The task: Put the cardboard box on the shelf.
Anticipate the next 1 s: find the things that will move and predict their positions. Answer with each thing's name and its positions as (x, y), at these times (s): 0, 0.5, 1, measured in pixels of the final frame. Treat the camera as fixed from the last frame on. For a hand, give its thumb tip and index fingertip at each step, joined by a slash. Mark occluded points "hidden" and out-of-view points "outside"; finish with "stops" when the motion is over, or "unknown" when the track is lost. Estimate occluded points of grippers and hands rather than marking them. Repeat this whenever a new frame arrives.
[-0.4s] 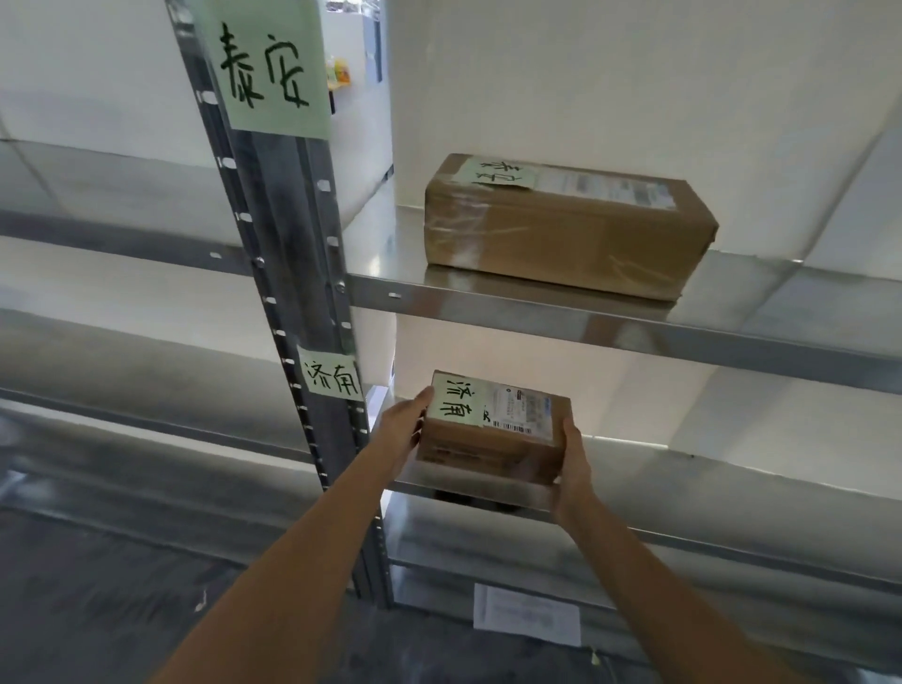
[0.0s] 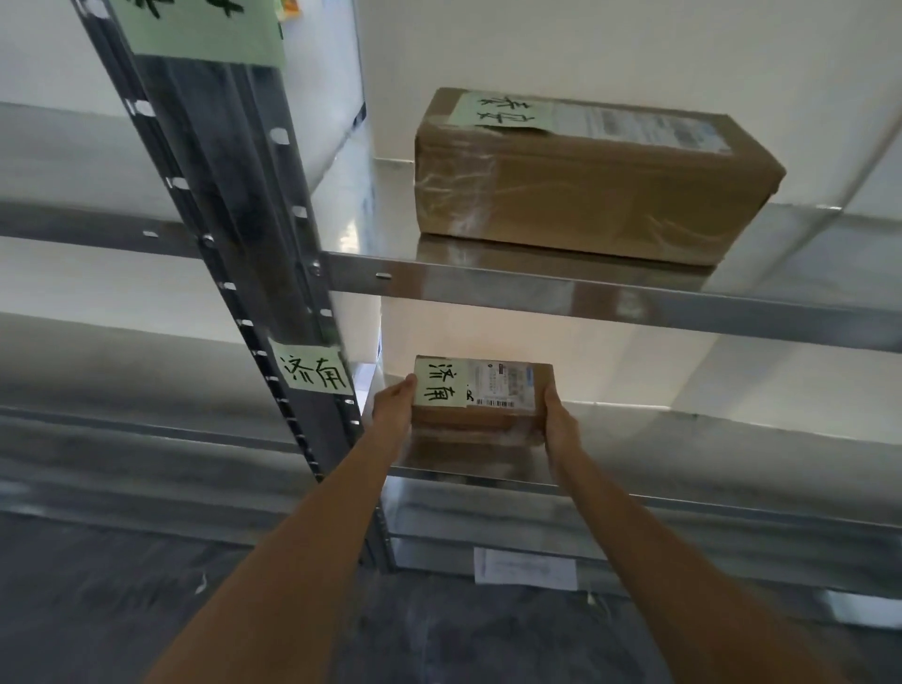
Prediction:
left hand: (414, 379)/(427, 390) (412, 380)/(423, 402) (406, 393)/(410, 405)
right hand: (547, 386)/(518, 402) (539, 399)/(513, 416) (564, 399)/(579, 411)

